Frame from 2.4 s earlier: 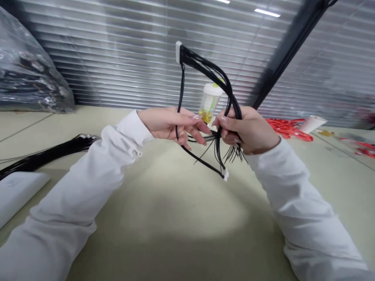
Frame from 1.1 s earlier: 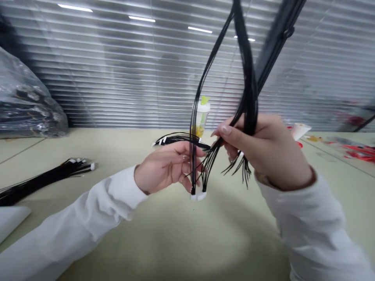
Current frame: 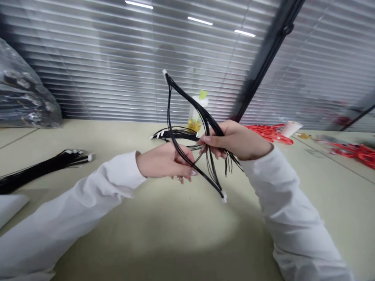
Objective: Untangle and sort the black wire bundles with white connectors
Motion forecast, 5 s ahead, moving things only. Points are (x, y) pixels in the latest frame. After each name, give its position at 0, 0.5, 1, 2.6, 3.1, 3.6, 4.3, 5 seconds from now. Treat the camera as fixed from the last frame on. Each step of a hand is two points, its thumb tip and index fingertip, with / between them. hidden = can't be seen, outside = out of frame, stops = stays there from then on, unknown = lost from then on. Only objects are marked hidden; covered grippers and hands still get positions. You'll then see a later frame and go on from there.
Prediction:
black wire bundle with white connectors: (202, 116) (221, 88) (186, 116) (165, 121) (176, 176) (161, 149) (189, 158) (182, 173)
left hand: (196, 175)/(192, 171) (162, 138)/(152, 141) (169, 142)/(170, 141) (155, 100)/(169, 110) (189, 139)/(216, 144) (153, 106)/(167, 106) (166, 117)/(177, 121) (189, 133)/(198, 147)
right hand: (200, 140)/(201, 147) (226, 128)/(219, 137) (199, 145)/(193, 152) (185, 143)/(186, 146) unknown

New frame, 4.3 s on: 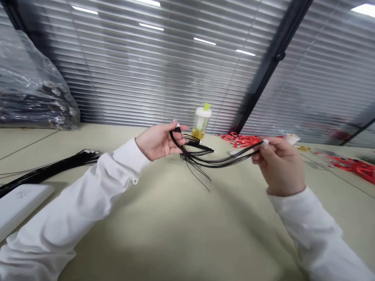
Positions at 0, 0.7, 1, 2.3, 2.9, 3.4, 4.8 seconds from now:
black wire bundle with white connectors: (196, 159) (191, 170) (187, 174) (190, 173) (189, 166) (185, 168) (219, 150)
left hand: (178, 124)/(188, 128) (198, 138)/(205, 150) (197, 135)/(200, 157) (176, 120)/(183, 131) (178, 123)/(183, 133) (184, 125)/(195, 139) (162, 200)/(168, 196)
right hand: (259, 145)/(258, 143) (195, 145)/(197, 141) (190, 156)/(190, 155) (193, 175)/(189, 160) (199, 165)/(190, 146) (189, 147)/(187, 146) (239, 122)/(246, 123)

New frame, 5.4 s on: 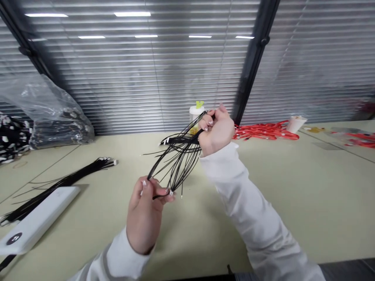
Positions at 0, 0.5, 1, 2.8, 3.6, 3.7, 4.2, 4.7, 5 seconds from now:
black wire bundle with white connectors: (183, 156) (174, 159) (178, 159) (179, 175) (170, 153) (166, 153) (151, 166) (160, 192) (163, 176)
left hand: (152, 178)/(155, 184) (160, 187)/(163, 191) (166, 177)/(164, 183) unknown

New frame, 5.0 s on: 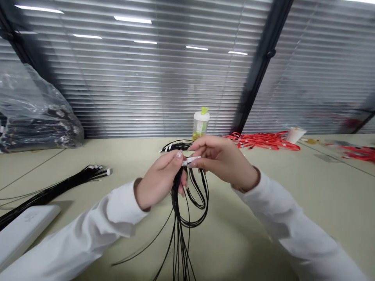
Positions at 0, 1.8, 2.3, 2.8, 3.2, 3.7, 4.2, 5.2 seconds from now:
black wire bundle with white connectors: (180, 199) (196, 155) (191, 172) (189, 197) (197, 201) (196, 201) (195, 195) (207, 185)
left hand: (185, 151)/(186, 166) (160, 137)/(162, 132) (171, 140)/(170, 142) (177, 162)/(177, 157) (178, 166)/(180, 161) (176, 168)/(178, 164) (173, 204)/(172, 177) (151, 200)/(146, 188)

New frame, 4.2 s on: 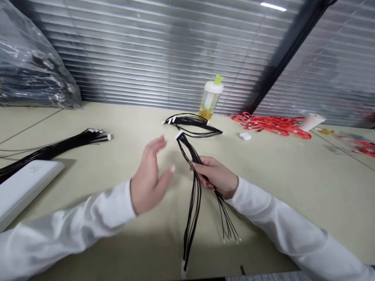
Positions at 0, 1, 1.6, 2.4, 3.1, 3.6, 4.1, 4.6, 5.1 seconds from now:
black wire bundle with white connectors: (197, 168) (211, 160) (227, 166) (219, 166) (202, 171) (200, 174) (199, 165) (214, 152) (220, 147)
left hand: (175, 174)/(175, 148) (152, 167)/(148, 156) (189, 169)/(182, 169) (183, 178)/(183, 184) (177, 156)/(182, 171) (183, 166)/(180, 177) (173, 161)/(170, 171) (178, 170)/(177, 174) (180, 174)/(182, 174)
right hand: (190, 163)/(193, 171) (215, 165)/(211, 163) (228, 145)/(218, 156) (217, 146)/(209, 135) (207, 164)/(192, 158) (206, 165)/(192, 159) (212, 165)/(212, 163) (213, 145)/(211, 155) (218, 142)/(213, 149)

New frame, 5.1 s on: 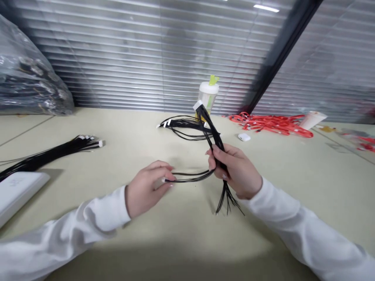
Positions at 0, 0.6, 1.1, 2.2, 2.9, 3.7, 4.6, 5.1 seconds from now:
black wire bundle with white connectors: (214, 152) (186, 187) (182, 187) (189, 193) (186, 200) (178, 215) (192, 214) (190, 230)
left hand: (173, 183)/(176, 183) (163, 174)/(165, 176) (156, 169)/(156, 168) (158, 158)/(159, 158) (156, 167)/(158, 170) (148, 155)/(152, 157) (167, 179)/(168, 189) (170, 186)/(165, 199)
right hand: (212, 147)/(208, 154) (212, 193)/(196, 180) (207, 206)/(196, 195) (234, 140)/(230, 146) (194, 136)/(194, 128) (193, 187)/(188, 192) (183, 175)/(167, 181) (156, 226)/(176, 226)

